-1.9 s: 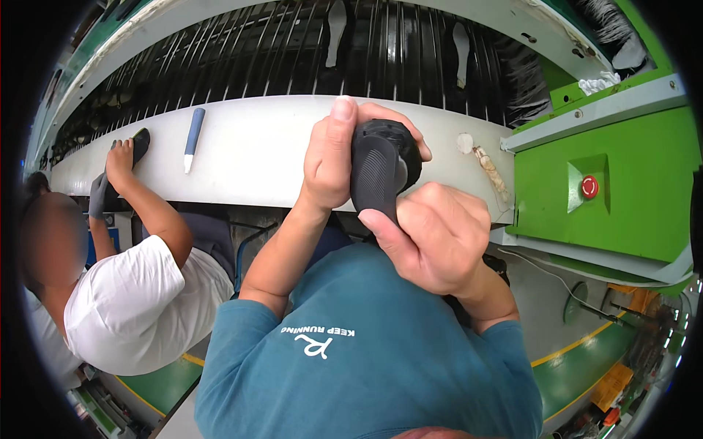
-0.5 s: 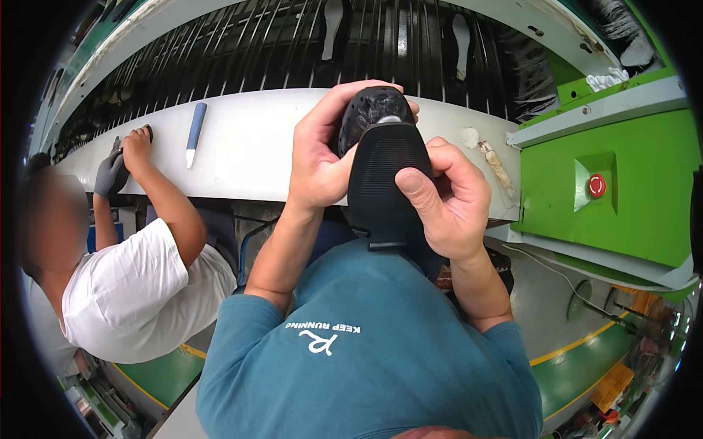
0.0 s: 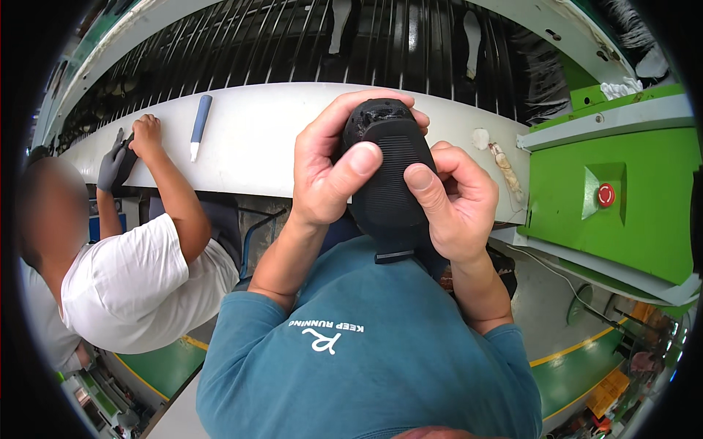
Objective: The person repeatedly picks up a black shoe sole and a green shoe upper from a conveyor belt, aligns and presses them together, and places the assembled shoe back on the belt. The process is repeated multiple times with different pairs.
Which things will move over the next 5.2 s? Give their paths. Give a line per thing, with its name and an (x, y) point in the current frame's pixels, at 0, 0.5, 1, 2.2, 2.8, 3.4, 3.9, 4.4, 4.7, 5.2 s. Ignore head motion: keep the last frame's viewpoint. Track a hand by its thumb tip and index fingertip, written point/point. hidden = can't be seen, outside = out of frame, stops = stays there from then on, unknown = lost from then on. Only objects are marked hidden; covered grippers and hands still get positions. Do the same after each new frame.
green shoe upper on last: (379, 115) (378, 113) (380, 114) (376, 145) (370, 157) (374, 153) (381, 143) (378, 146) (382, 162) (349, 146)
black shoe sole: (391, 184) (389, 181) (390, 183) (390, 204) (385, 213) (388, 210) (414, 132) (410, 124) (411, 135) (379, 176)
left hand: (368, 145)/(401, 99) (380, 143)/(398, 101) (381, 143)/(400, 103) (382, 166)/(399, 127) (383, 176)/(396, 140) (394, 167)/(404, 135) (346, 63)/(412, 71) (344, 54)/(404, 67) (376, 86)/(395, 75) (337, 170)/(374, 124)
right hand: (405, 172)/(409, 177) (402, 165)/(404, 175) (403, 168)/(408, 178) (391, 197)/(402, 195) (385, 205)/(398, 202) (390, 198)/(403, 196) (404, 101)/(415, 104) (391, 87)/(408, 87) (387, 106)/(408, 99) (356, 199)/(393, 167)

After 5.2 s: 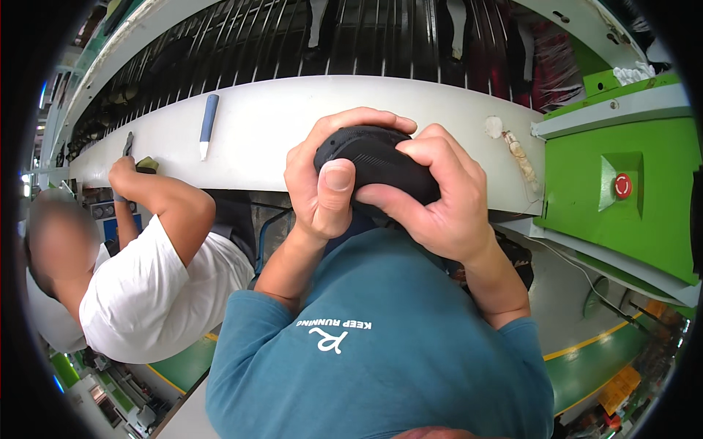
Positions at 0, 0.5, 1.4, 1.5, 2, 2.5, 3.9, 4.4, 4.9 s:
green shoe upper on last: (351, 140) (341, 175) (362, 180) (360, 184) (393, 190) (402, 188) (396, 196) (391, 191) (399, 131)
black shoe sole: (384, 170) (353, 207) (348, 223) (354, 221) (405, 261) (422, 264) (411, 215) (406, 209) (418, 162)
left hand: (337, 167)/(378, 116) (335, 197)/(349, 149) (335, 219)/(341, 182) (349, 215)/(351, 178) (426, 260)/(436, 214) (433, 268)/(453, 214) (431, 232)/(430, 168) (424, 220)/(423, 157) (338, 175)/(334, 152)
right hand: (362, 194)/(400, 161) (365, 199)/(396, 183) (360, 211)/(401, 205) (364, 210)/(407, 203) (426, 242)/(452, 224) (449, 240)/(460, 219) (429, 210)/(449, 199) (426, 206)/(444, 196) (440, 144)/(458, 121)

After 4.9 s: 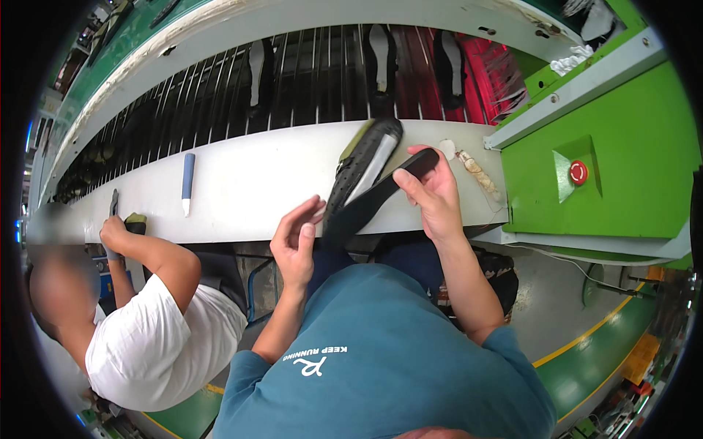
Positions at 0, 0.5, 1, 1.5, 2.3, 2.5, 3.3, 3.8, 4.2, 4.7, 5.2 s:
green shoe upper on last: (358, 170) (334, 151) (335, 153) (324, 163) (326, 179) (326, 179) (323, 156) (298, 163) (293, 179) (317, 165) (317, 187)
black shoe sole: (379, 195) (385, 190) (390, 198) (354, 185) (354, 195) (354, 194) (357, 194) (340, 192) (344, 213) (351, 194) (330, 213)
left hand: (310, 218)/(305, 198) (363, 142)/(330, 103) (371, 150)/(340, 110) (311, 132)/(325, 122) (270, 144)/(338, 125) (279, 146)/(335, 126) (357, 159)/(326, 122) (327, 174)/(291, 127) (318, 203)/(282, 142) (289, 174)/(283, 145) (310, 199)/(272, 177)
right hand: (396, 176)/(410, 151) (368, 203)/(401, 170) (371, 183)/(395, 193) (332, 191)/(360, 151) (338, 190)/(362, 153) (338, 191)/(362, 155) (343, 196)/(364, 155) (327, 209)/(339, 156) (333, 190)/(342, 182) (340, 183)/(346, 163) (350, 210)/(357, 196)

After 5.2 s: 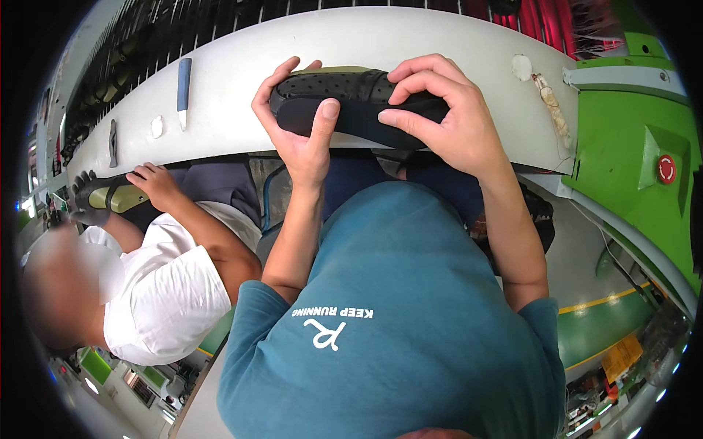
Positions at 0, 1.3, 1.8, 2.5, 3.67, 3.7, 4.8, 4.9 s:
green shoe upper on last: (346, 85) (353, 83) (372, 69) (391, 77) (386, 55) (387, 50) (399, 101) (388, 81)
black shoe sole: (362, 121) (361, 119) (398, 70) (400, 105) (392, 78) (396, 75) (399, 157) (388, 131)
left hand: (335, 101)/(282, 72) (305, 94)/(284, 71) (409, 128)/(346, 66) (375, 115)/(362, 76) (345, 78)/(341, 64) (355, 85)/(344, 63) (404, 254)/(456, 84) (404, 227)/(438, 35)
right hand: (390, 118)/(402, 102) (385, 112)/(401, 79) (404, 93)/(446, 52) (407, 96)/(418, 54) (421, 22)/outside (422, 21)/outside (355, 222)/(349, 38) (349, 197)/outside

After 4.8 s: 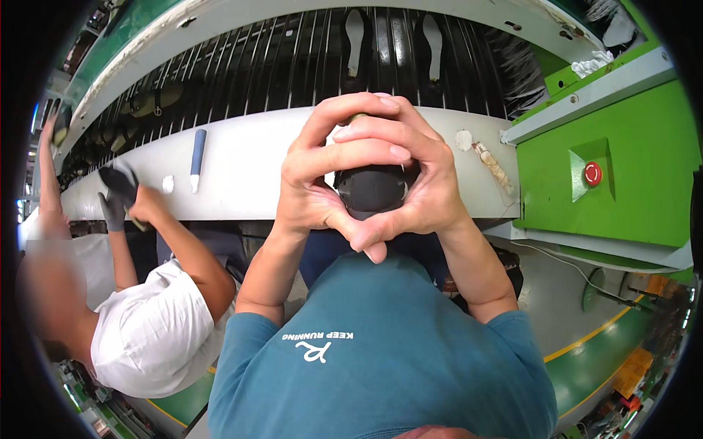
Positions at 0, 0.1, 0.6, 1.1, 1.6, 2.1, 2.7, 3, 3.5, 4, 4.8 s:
green shoe upper on last: (371, 176) (365, 163) (307, 119) hidden outside stops
black shoe sole: (372, 213) (365, 198) (334, 157) outside outside stops
green shoe upper on last: (354, 44) (354, 44) (354, 44) (354, 44) (354, 44) (354, 44) (329, 42) (425, 94) (516, 186) (595, 177) (425, 129)
black shoe sole: hidden hidden hidden outside outside outside outside outside (543, 67) (490, 164) (427, 205)
left hand: (379, 265)/(398, 157) (377, 247)/(388, 132) (328, 140)/(284, 86) unknown
right hand: (347, 243)/(346, 136) (342, 229)/(340, 111) (393, 162)/(410, 130) (394, 162)/(402, 142) (391, 63)/(393, 52) outside outside outside (447, 91)/(456, 51) (473, 173)/(465, 158) (431, 218)/(420, 187)

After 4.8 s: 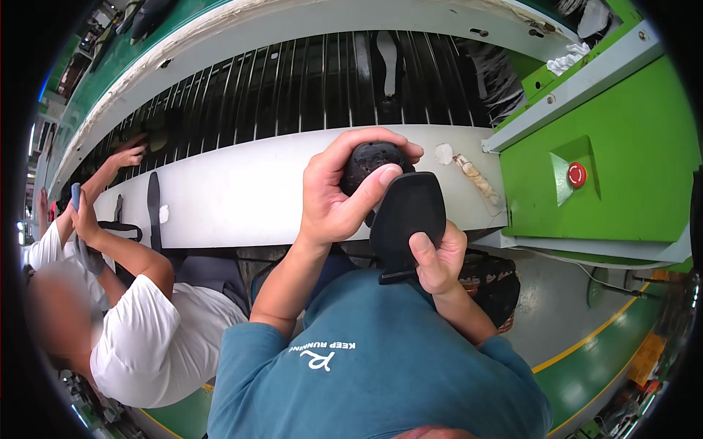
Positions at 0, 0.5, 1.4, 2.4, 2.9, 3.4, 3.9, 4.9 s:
green shoe upper on last: (373, 167) (376, 177) (367, 168) (373, 168) (370, 169) (370, 169) (372, 174) (328, 206)
black shoe sole: (406, 225) (396, 229) (387, 216) (387, 218) (386, 219) (387, 219) (389, 224) (386, 177)
left hand: (396, 170)/(399, 140) (376, 183)/(404, 153) (378, 183)/(395, 139) (380, 183)/(395, 143) (374, 186)/(395, 145) (371, 186)/(395, 146) (373, 188)/(398, 153) (325, 99)/(397, 108)
right hand: (410, 237)/(399, 208) (401, 236)/(396, 223) (393, 222)/(393, 223) (393, 222)/(393, 224) (391, 223)/(393, 224) (393, 223)/(394, 224) (395, 224)/(397, 227) (376, 141)/(386, 146)

